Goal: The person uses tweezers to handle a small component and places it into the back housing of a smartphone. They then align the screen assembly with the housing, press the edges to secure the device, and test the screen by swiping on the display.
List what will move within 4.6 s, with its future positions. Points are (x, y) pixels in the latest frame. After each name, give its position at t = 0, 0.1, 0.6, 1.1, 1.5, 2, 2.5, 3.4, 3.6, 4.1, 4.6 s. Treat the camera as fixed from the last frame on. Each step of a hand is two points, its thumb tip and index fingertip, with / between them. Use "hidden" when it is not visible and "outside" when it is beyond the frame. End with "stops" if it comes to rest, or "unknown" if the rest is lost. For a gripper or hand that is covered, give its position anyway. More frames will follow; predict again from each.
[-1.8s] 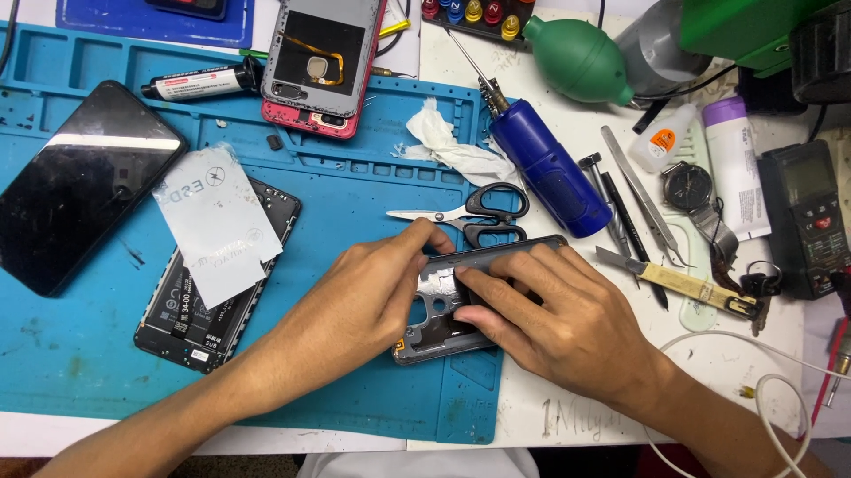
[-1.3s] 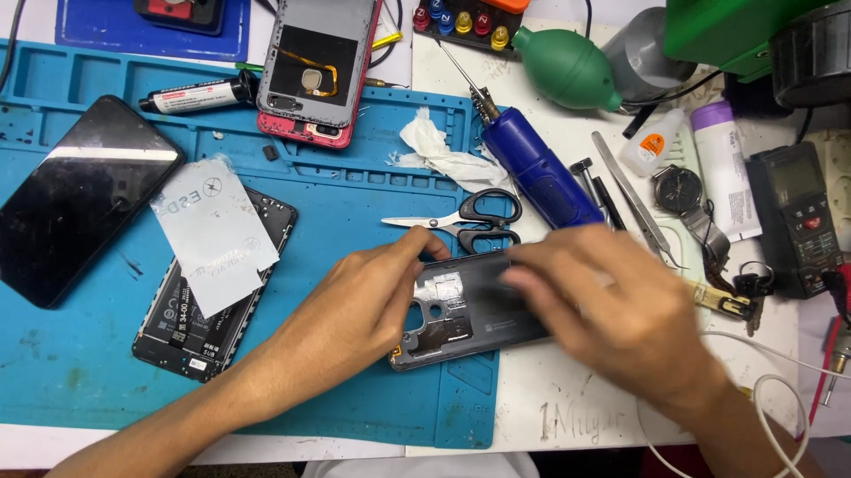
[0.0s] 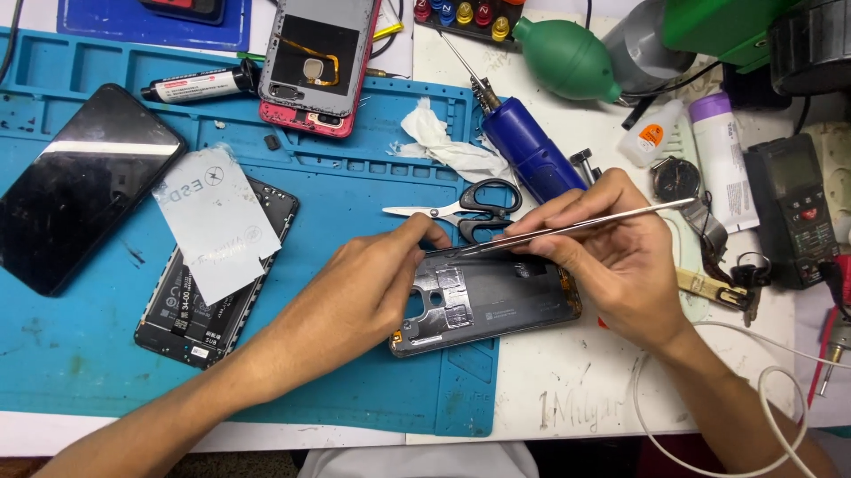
metal tweezers: (572, 227) (565, 226) (566, 227) (564, 234) (565, 240) (597, 261) (558, 226) (521, 264) stops
right hand: (536, 242)/(563, 225) (531, 239)/(557, 223) (532, 242)/(555, 225) (525, 250)/(555, 228) (522, 255)/(550, 234) (582, 263)/(551, 245) (554, 250)/(543, 199) (517, 270)/(496, 255) stops

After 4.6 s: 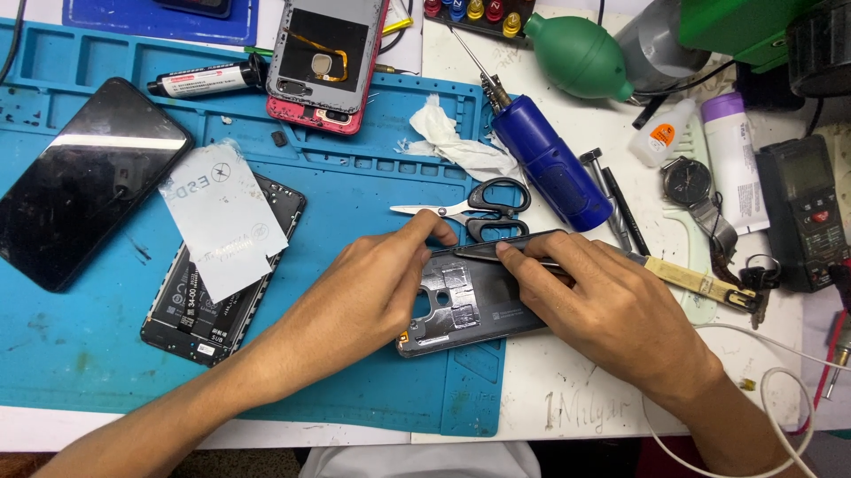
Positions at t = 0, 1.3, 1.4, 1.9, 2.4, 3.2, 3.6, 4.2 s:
dark grey phone back housing: (489, 296) (534, 363) (534, 364) (514, 344) (508, 348) (493, 318) (494, 316) (497, 297)
metal tweezers: (532, 262) (633, 204) (635, 204) (656, 211) stops
left hand: (424, 258)/(449, 245) (469, 311)/(485, 304) (468, 312)/(485, 308) (466, 300)/(480, 295) (465, 301)/(476, 290) (440, 261)/(451, 267) (439, 262)/(437, 265) (442, 251)/(438, 254)
right hand: (526, 265)/(509, 253) (634, 211)/(646, 199) (635, 211)/(644, 194) (514, 310)/(511, 277) (500, 296)/(504, 275) (541, 223)/(532, 210) (451, 168)/(456, 163) (536, 193)/(525, 173)

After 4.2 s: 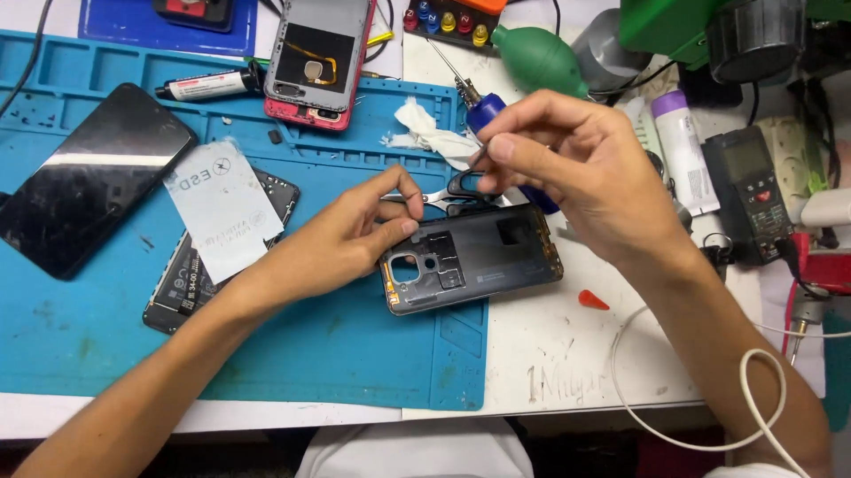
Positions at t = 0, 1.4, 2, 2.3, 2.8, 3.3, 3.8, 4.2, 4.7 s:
dark grey phone back housing: (471, 259) (471, 253) (473, 260) (469, 265) (473, 275) (468, 275) (461, 267) (457, 280) (448, 244)
small thin dark component: (479, 153) (510, 186) (447, 210) (423, 227) (429, 239) (429, 233) hidden hidden hidden
left hand: (421, 220)/(416, 222) (416, 215)/(417, 211) (411, 233)/(421, 216) (415, 236)/(427, 220) (419, 246)/(429, 230) (415, 239)/(424, 227) (410, 229)/(416, 215) (408, 231)/(413, 212) (241, 174)/(157, 139)
right hand: (492, 151)/(484, 137) (507, 195)/(500, 173) (464, 215)/(443, 199) (445, 237)/(428, 218) (439, 255)/(451, 227) (433, 247)/(448, 229) (477, 233)/(471, 207) (479, 242)/(464, 216) (497, 218)/(471, 192)

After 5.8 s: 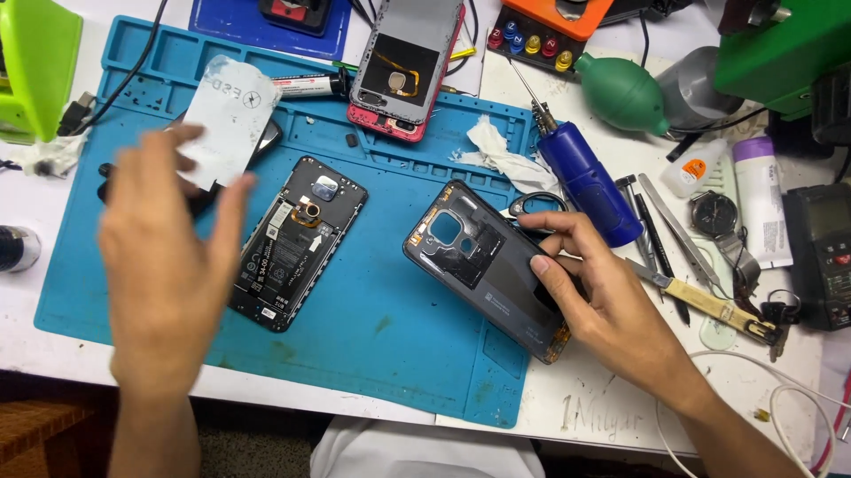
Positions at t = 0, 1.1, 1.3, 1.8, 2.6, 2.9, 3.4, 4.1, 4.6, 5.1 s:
dark grey phone back housing: (493, 271) (484, 276) (481, 277) (481, 277) (476, 259) (464, 257) (440, 284) (463, 285) (459, 294) (471, 290)
phone screen assembly with battery: (296, 244) (299, 245) (298, 245) (302, 246) (329, 280) (325, 271) (385, 280) (426, 277) (420, 285) (422, 296)
left hand: (247, 180)/(200, 135) (326, 204)/(298, 207) (328, 206)/(293, 217) (328, 204)/(302, 218) (323, 269)/(322, 200) (272, 266)/(340, 221) (421, 301)/(362, 203) (471, 297)/(383, 223) (398, 281)/(354, 211) (393, 297)/(369, 219)
right hand: (537, 263)/(519, 225) (516, 291)/(500, 241) (514, 293)/(499, 243) (514, 292)/(499, 241) (517, 283)/(489, 242) (502, 297)/(485, 249) (471, 332)/(455, 274) (460, 350)/(448, 279) (456, 347)/(449, 275) (476, 308)/(457, 276)

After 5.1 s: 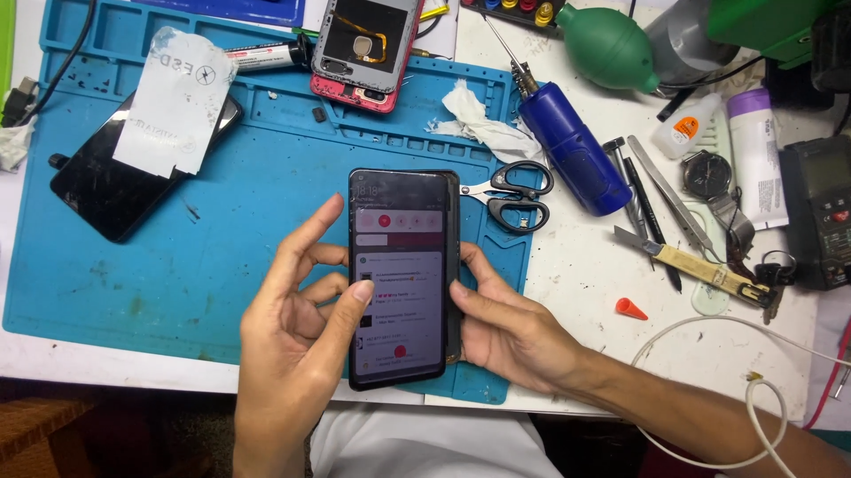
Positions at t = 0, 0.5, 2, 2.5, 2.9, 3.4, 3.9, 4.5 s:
dark grey phone back housing: (451, 270) (452, 271) (433, 353) (484, 254) (465, 235) (449, 203) (456, 220) (467, 239)
phone screen assembly with battery: (398, 279) (406, 277) (427, 362) (481, 258) (463, 238) (446, 206) (453, 223) (464, 241)
left hand: (363, 282)/(335, 200) (381, 288)/(348, 208) (365, 318)/(404, 300) (474, 204)/(475, 206) (441, 185)/(439, 190) (421, 160)/(423, 160) (430, 169)/(433, 182) (442, 188)/(448, 207)
right hand: (456, 288)/(436, 256) (455, 287)/(430, 254) (462, 317)/(426, 276) (529, 219)/(510, 191) (538, 209)/(512, 195) (500, 287)/(520, 188) (542, 220)/(516, 203) (518, 232)/(511, 244)

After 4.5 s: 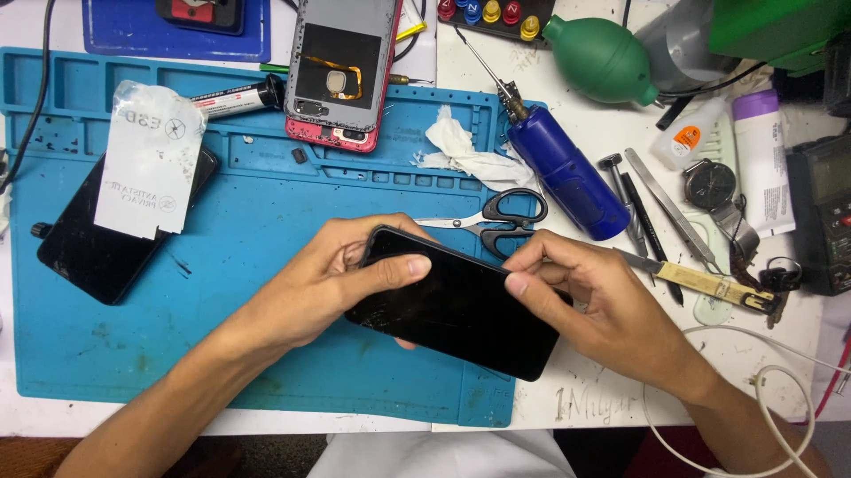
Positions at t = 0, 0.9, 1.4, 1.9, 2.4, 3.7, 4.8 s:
dark grey phone back housing: (457, 301) (472, 295) (471, 298) (472, 298) (499, 272) (483, 316) (458, 280)
phone screen assembly with battery: (455, 304) (471, 311) (469, 314) (470, 315) (497, 277) (481, 324) (458, 286)
left hand: (427, 264)/(436, 272) (443, 311)/(474, 286) (443, 311)/(474, 288) (445, 311)/(479, 287) (426, 268)/(443, 275) (461, 300)/(459, 327) (434, 305)/(443, 256)
right hand: (511, 284)/(504, 295) (502, 327)/(497, 289) (505, 328)/(507, 281) (504, 329)/(491, 293) (537, 280)/(557, 232) (530, 277)/(537, 250) (494, 284)/(489, 279)

